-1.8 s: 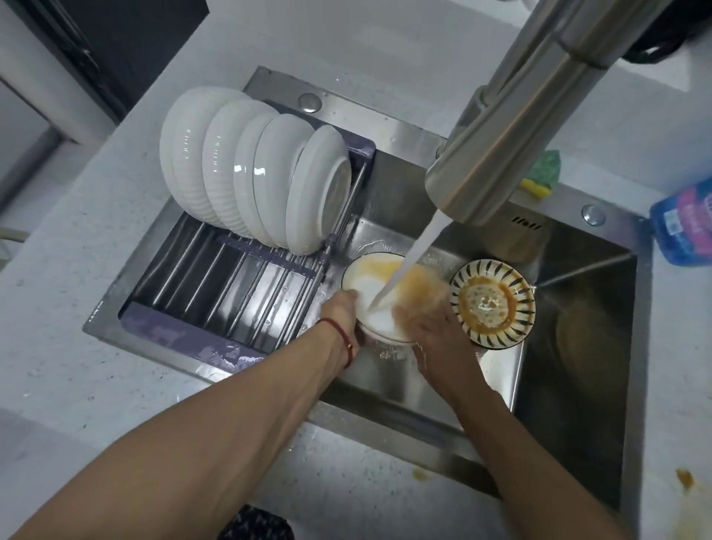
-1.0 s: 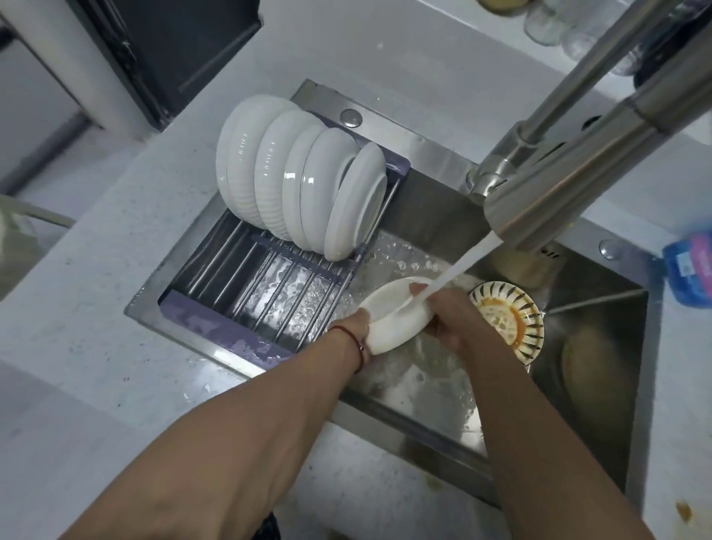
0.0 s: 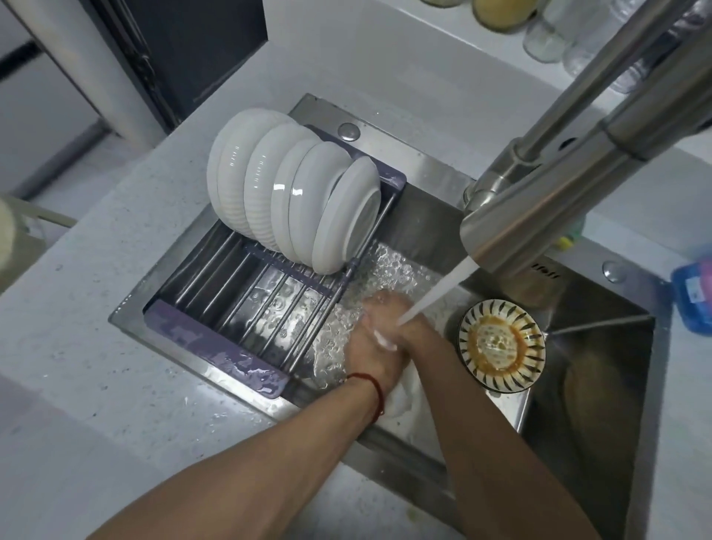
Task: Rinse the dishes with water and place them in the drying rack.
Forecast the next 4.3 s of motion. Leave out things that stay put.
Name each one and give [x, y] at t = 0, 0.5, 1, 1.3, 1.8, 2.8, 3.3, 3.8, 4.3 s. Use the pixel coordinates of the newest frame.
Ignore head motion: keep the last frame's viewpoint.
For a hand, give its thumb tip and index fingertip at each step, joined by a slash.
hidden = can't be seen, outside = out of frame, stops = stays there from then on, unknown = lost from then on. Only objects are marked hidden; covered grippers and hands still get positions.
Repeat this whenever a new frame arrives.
white ribbed plate with thin dark rim: [389, 362] [400, 348] [406, 338] [418, 339] [416, 321] [393, 319] [407, 317] [399, 314] [411, 342]
left hand: [399, 342]/[389, 322] [400, 334]/[383, 307] [372, 305]/[376, 327] [371, 306]/[387, 319] [363, 299]/[385, 310] [345, 298]/[362, 314] [365, 283]/[373, 305] [399, 290]/[386, 285] [415, 326]/[383, 324]
right hand: [362, 301]/[361, 311] [428, 315]/[416, 330] [378, 366]/[385, 359] [402, 327]/[416, 306] [378, 318]/[388, 284] [372, 370]/[355, 342] [381, 376]/[368, 348] [390, 357]/[393, 338] [437, 338]/[432, 336]

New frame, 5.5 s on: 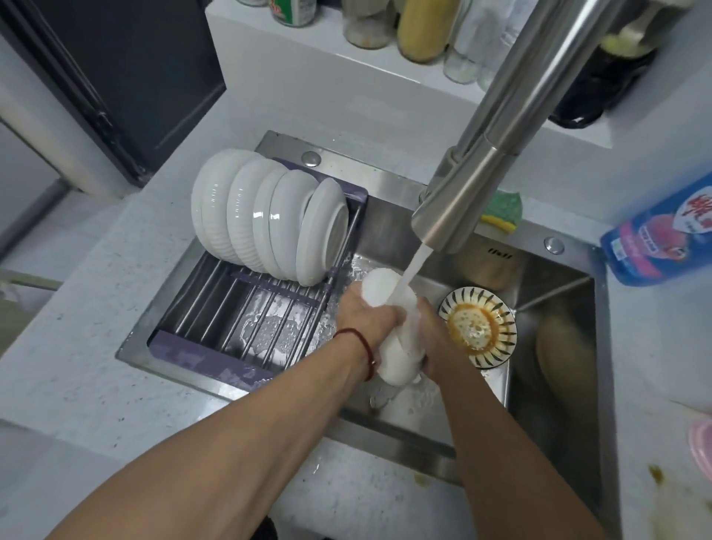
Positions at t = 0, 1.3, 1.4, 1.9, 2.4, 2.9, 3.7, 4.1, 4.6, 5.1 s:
white ribbed plate with thin dark rim: [395, 326] [236, 331] stops
white plate with blue striped rim: [477, 327] [477, 327] [477, 327] [482, 326] [481, 324] [399, 333] [395, 325] [397, 322] [389, 311] [383, 309]
left hand: [405, 319]/[382, 289] [229, 309]/[201, 316] [232, 315]/[191, 303] [417, 377]/[428, 360] [412, 370]/[417, 362] [365, 335]/[366, 343] [369, 362]/[370, 333] [368, 359]/[367, 327] [367, 356]/[355, 326] [380, 288]/[370, 292]
right hand: [420, 295]/[402, 316] [403, 347]/[394, 353] [431, 357]/[425, 359] [483, 353]/[490, 355] [492, 357]/[493, 354] [438, 363]/[432, 355] [380, 322]/[384, 298] [382, 322]/[381, 308] [360, 328]/[351, 302] [388, 336]/[385, 327]

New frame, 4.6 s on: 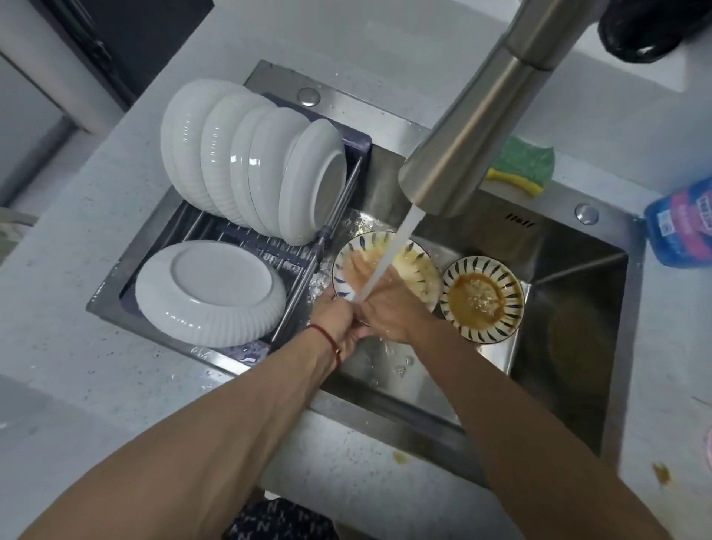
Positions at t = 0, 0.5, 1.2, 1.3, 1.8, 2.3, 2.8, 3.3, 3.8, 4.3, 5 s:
white plate with blue striped rim: [386, 278] [378, 275] [354, 288] [351, 288] [368, 298] [382, 307] [379, 275] [393, 282] [384, 273] [379, 287] [376, 281]
left hand: [358, 324]/[349, 291] [377, 252]/[367, 256] [361, 282]/[345, 291] [358, 282]/[339, 291] [375, 296]/[358, 291] [385, 297]/[365, 280] [372, 237]/[389, 273] [342, 267]/[372, 283] [327, 267]/[363, 280] [326, 268]/[348, 278] [363, 242]/[359, 250]
right hand: [353, 294]/[346, 265] [383, 305]/[380, 295] [363, 274]/[387, 268] [359, 272]/[378, 276] [345, 265]/[348, 266] [385, 253]/[383, 263] [374, 291]/[378, 281] [349, 299]/[341, 282] [370, 323]/[352, 311] [396, 323]/[387, 300] [391, 320]/[383, 297]

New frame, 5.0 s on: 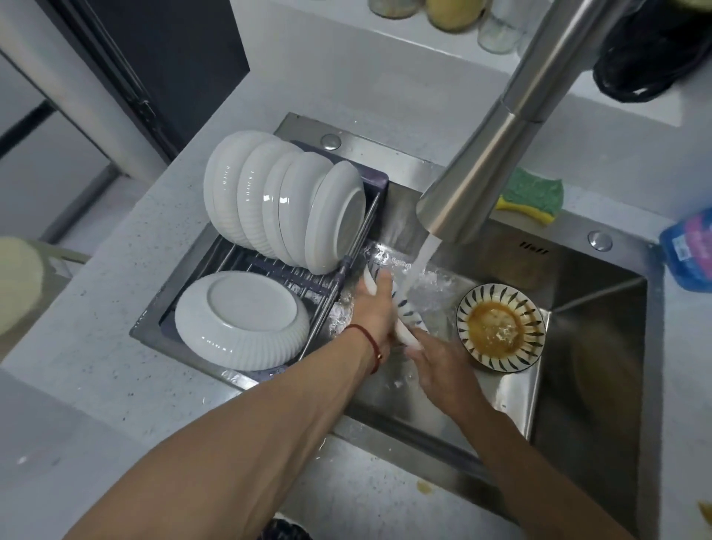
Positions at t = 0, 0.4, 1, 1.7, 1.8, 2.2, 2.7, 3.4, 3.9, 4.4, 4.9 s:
white plate with blue striped rim: [395, 308] [403, 317] [378, 306] [251, 298] [253, 299] [242, 310] stops
white plate with blue striped rim: [501, 327] [501, 327] [501, 327] [501, 327] [501, 327] [499, 326] [463, 319] [405, 319] [396, 309] [392, 315] [417, 308]
left hand: [383, 270]/[379, 278] [378, 295]/[357, 307] [387, 289]/[342, 274] [231, 277]/[207, 280] [229, 281]/[207, 282] [365, 336]/[366, 323] [396, 350]/[397, 356] [365, 330]/[372, 324] [355, 320]/[356, 313] [356, 321]/[358, 310] [377, 308]/[379, 303]
right hand: [411, 346]/[403, 323] [429, 328]/[422, 318] [406, 310]/[388, 315] [389, 337]/[381, 334] [409, 346]/[399, 345] [482, 354]/[480, 362] [488, 357]/[484, 351] [375, 328]/[373, 291] [368, 340]/[354, 308] [398, 374]/[380, 345] [422, 350]/[396, 326]

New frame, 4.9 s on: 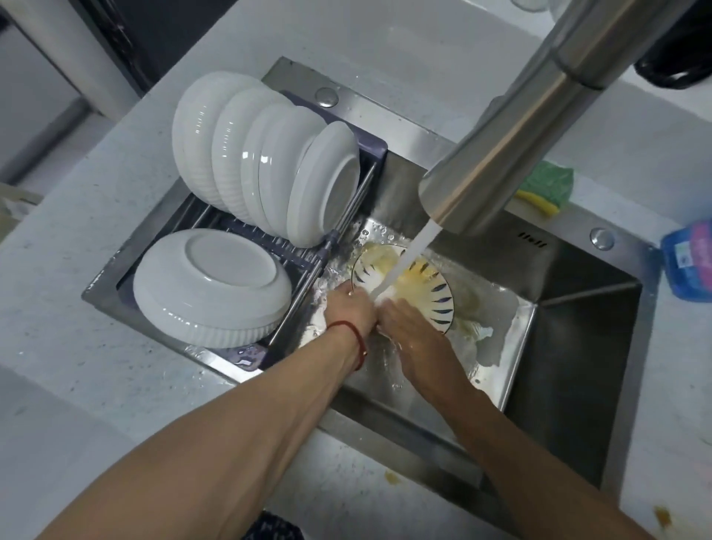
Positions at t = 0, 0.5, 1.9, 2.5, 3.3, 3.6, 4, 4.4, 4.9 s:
white plate with blue striped rim: [403, 291] [387, 299] [383, 300] [376, 306] [394, 289] [397, 293] [387, 296] [401, 287] [378, 294]
left hand: [361, 289]/[364, 283] [352, 271]/[335, 282] [386, 290]/[359, 273] [337, 264]/[352, 291] [338, 275]/[375, 290] [343, 281]/[379, 292] [340, 265]/[344, 279] [390, 271]/[358, 257] [395, 293]/[363, 274]
right hand: [403, 335]/[379, 309] [413, 296]/[406, 284] [400, 272]/[392, 287] [372, 343]/[371, 332] [353, 320]/[340, 293] [372, 291]/[384, 262] [425, 348]/[397, 305] [396, 318]/[396, 294] [411, 288]/[396, 299]

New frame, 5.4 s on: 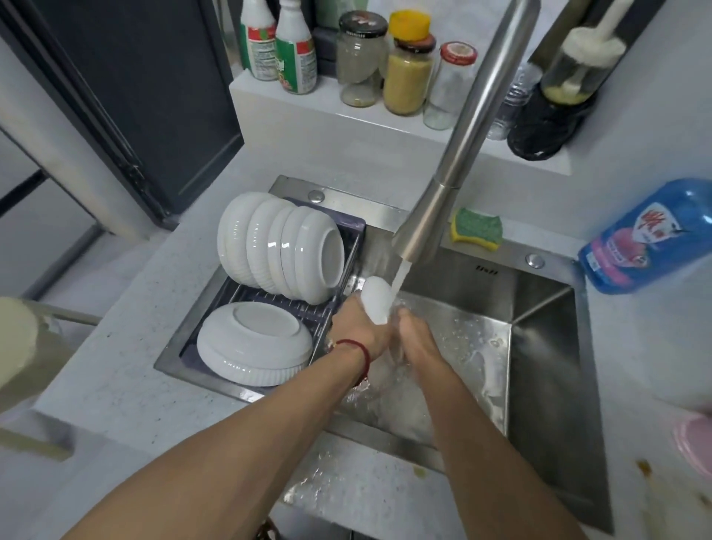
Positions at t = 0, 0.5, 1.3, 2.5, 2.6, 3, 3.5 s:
white plate with blue striped rim: [380, 314] [310, 324] [265, 329] [251, 328] stops
left hand: [401, 310]/[373, 302] [302, 314]/[289, 303] [261, 304]/[238, 286] [346, 301]/[340, 297] [348, 301]/[334, 292] [378, 354]/[379, 319] [354, 400]/[386, 353]
right hand: [396, 307]/[384, 325] [393, 334]/[385, 338] [436, 231]/[444, 222] [435, 215]/[450, 216] [476, 220]/[489, 223] [437, 390]/[444, 369] [406, 428]/[432, 397]

